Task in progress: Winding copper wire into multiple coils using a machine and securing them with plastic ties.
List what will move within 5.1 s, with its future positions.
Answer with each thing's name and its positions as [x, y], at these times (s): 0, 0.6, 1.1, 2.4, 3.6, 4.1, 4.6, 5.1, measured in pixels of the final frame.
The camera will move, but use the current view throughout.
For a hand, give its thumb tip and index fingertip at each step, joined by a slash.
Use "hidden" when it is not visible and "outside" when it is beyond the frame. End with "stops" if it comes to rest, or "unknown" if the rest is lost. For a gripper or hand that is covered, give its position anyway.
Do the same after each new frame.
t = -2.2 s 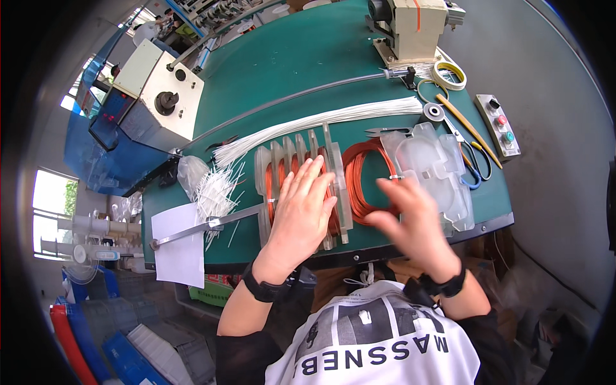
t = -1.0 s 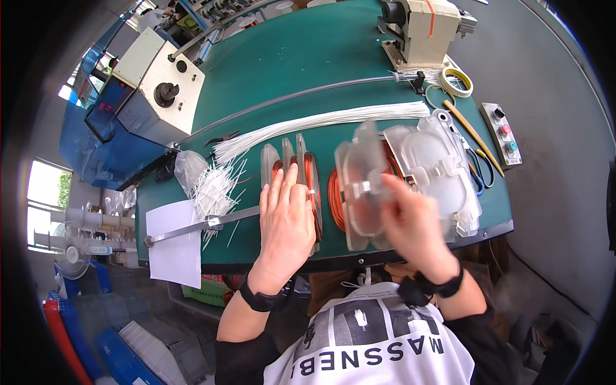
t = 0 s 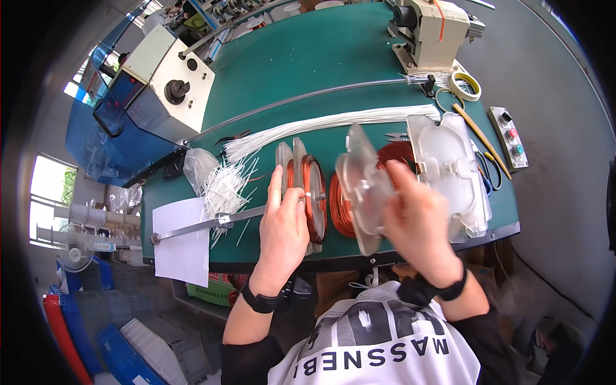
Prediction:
square metal winding shaft: [243, 215] [243, 215] [243, 215] [243, 215] [250, 228] [289, 214] [286, 227] [275, 211]
stack of translucent plastic former plates: [450, 176] [450, 176] [450, 176] [441, 219] [381, 200] [349, 196] [360, 207] [371, 193]
translucent plastic former plate: [364, 188] [451, 170] hidden hidden hidden hidden hidden hidden
translucent plastic former plate: [303, 183] [312, 191] [393, 180] hidden hidden hidden hidden hidden
bundle of copper wire coils: [371, 188] [371, 188] [332, 190] [329, 134] stops
dark metal collar: [452, 123] [452, 123] [452, 123] [452, 123] [452, 123] [452, 123] [450, 171] [438, 188]
left hand: [298, 202]/[301, 194] [287, 204]/[286, 200] [361, 247]/[349, 216] [438, 274]/[422, 200] [219, 208]/[227, 221] [298, 204]/[290, 181] [281, 235]/[266, 221] [279, 219]/[252, 215]
right hand: [392, 202]/[393, 165] [304, 242]/[319, 193] [428, 216]/[428, 176] [461, 249]/[440, 249] [427, 230]/[425, 185] [416, 217]/[409, 187] [460, 183]/[451, 159] [430, 209]/[421, 187]

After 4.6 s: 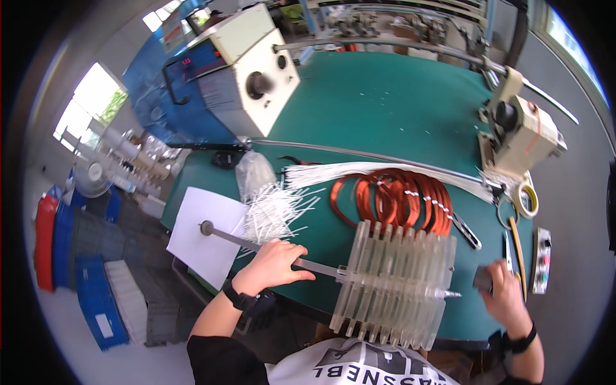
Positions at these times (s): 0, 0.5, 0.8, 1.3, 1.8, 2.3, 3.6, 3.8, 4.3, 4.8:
square metal winding shaft: [320, 269] [318, 255] [367, 143] [380, 84] stops
stack of translucent plastic former plates: [397, 284] [414, 280] [467, 195] [463, 100] [454, 95] stops
bundle of copper wire coils: [395, 200] [395, 200] [395, 200] [395, 200] [395, 200] [388, 226] [389, 234] stops
dark metal collar: [483, 279] [468, 291] [483, 250] [499, 176] [500, 109] stops
thin roll of white tape: [507, 212] [507, 212] [507, 212] [507, 212] [507, 212] [509, 204] [473, 205] [442, 217] [419, 148] [464, 125]
left hand: [313, 276]/[303, 256] [319, 263]/[294, 248] [369, 159]/[348, 140] [361, 89]/[357, 83] [388, 184]/[388, 169] [395, 267]/[388, 250] [465, 179]/[464, 180] [433, 125]/[431, 125] [429, 64]/[424, 43] [423, 91]/[419, 62]
right hand: [486, 290]/[489, 268] [452, 305]/[453, 282] [498, 232]/[499, 214] [510, 125]/[507, 106] [459, 214]/[466, 191] [490, 216]/[492, 209] [458, 224]/[465, 211] [431, 240]/[431, 233] [416, 176]/[411, 178] [481, 135]/[478, 132]

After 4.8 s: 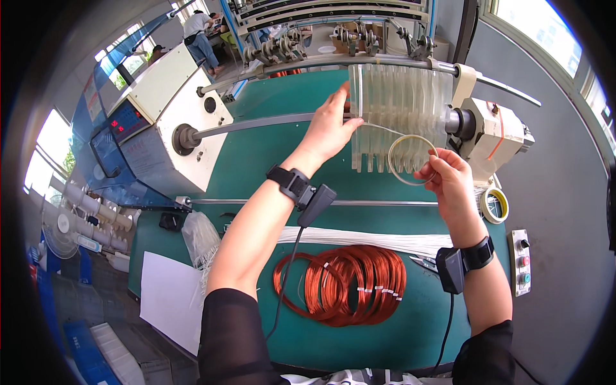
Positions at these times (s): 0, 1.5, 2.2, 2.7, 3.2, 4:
thin roll of white tape: [412, 160] [442, 207] [451, 256] [453, 287] stops
left hand: [361, 119]/[352, 85] [437, 178]/[437, 183] [434, 217]/[444, 225] [417, 57]/[415, 61] [451, 119]/[452, 116] [386, 87]/[385, 78]
right hand: [435, 158]/[431, 154] [436, 165]/[453, 135] [438, 185]/[462, 151] [474, 212]/[472, 195] [459, 93]/[449, 97] [455, 121]/[458, 129]

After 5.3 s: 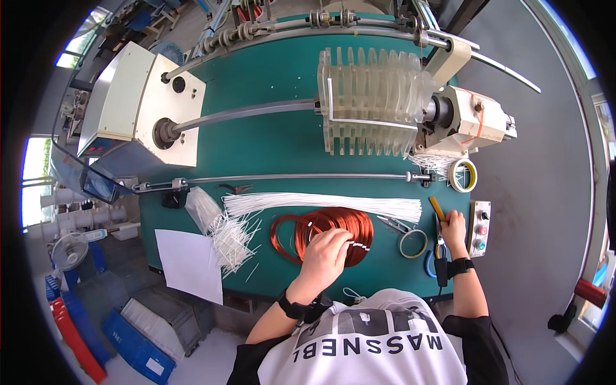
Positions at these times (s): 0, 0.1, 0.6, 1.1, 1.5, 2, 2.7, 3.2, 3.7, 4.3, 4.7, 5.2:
bundle of copper wire coils: [325, 235] [325, 235] [325, 235] [325, 235] [325, 235] [325, 235] [325, 235] [325, 235] [325, 235] [326, 236] [330, 225] [343, 256]
flat bamboo stick: [437, 210] [441, 204] [397, 224] outside outside outside [506, 278] hidden hidden [444, 255] [435, 244] [435, 244]
blue transparent safety cover: [79, 166] [79, 166] [79, 166] [78, 190] [91, 193] [124, 182] [275, 73] [276, 197] stops
left hand: [347, 244]/[349, 236] [354, 249]/[357, 240] [341, 251]/[337, 246] [98, 212]/[94, 217] [91, 219]/[100, 208] [119, 223]/[127, 209] [440, 221]/[440, 180] [364, 289]/[363, 268] [406, 306]/[413, 301] [319, 255]/[317, 253] [322, 247]/[316, 242] [351, 282]/[342, 277]
right hand: [445, 221]/[449, 218] [446, 218]/[449, 214] [442, 220]/[436, 219] outside outside outside [496, 242]/[497, 230] [481, 240]/[482, 234] [511, 299]/[515, 286] [403, 272]/[407, 269] [404, 317]/[410, 316] [394, 274]/[398, 270]

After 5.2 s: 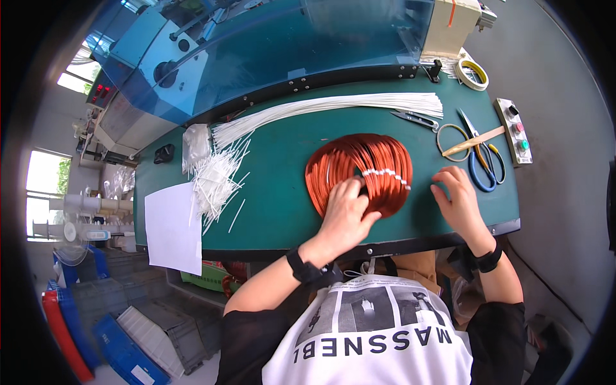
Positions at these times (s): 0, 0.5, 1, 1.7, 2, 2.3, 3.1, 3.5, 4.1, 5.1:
bundle of copper wire coils: [359, 176] [366, 190] [347, 192] [336, 199] [334, 199] [323, 201] [365, 201] [354, 188] [328, 183] [329, 178]
left hand: [377, 215]/[362, 208] [368, 236]/[368, 225] [321, 231]/[325, 226] [336, 274]/[353, 253] [323, 250]/[323, 232] [292, 207]/[288, 197] [332, 182]/[340, 176] [330, 184]/[328, 166] [342, 236]/[336, 217] [239, 203]/[221, 196]
right hand: [435, 188]/[438, 180] [380, 171]/[361, 170] [355, 170]/[339, 173] [313, 172]/[300, 180] [309, 173]/[305, 179] [300, 183]/[298, 193] [356, 186]/[362, 166] [340, 175]/[348, 156] [320, 139]/[301, 162] [308, 153]/[295, 153]

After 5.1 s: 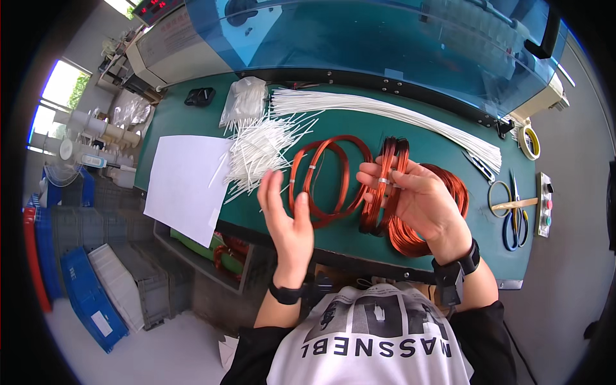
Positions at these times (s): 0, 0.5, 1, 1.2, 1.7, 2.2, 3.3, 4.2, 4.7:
bundle of copper wire coils: [404, 197] [427, 208] [427, 208] [427, 208] [427, 208] [427, 208] [429, 238] [419, 238] [412, 228]
left hand: [295, 188]/[277, 173] [373, 214]/[378, 213] [378, 230]/[384, 232] [373, 224]/[375, 239] [350, 220]/[345, 203] [349, 213]/[336, 186] [421, 306]/[435, 288] [409, 214]/[412, 209] [410, 207]/[406, 193]
right hand: [397, 166]/[380, 159] [388, 172]/[377, 159] [394, 154]/[386, 155] [383, 168]/[384, 156] [465, 212]/[459, 197] [474, 231]/[470, 219] [445, 197]/[426, 193] [437, 225]/[436, 206] [421, 205]/[424, 196]

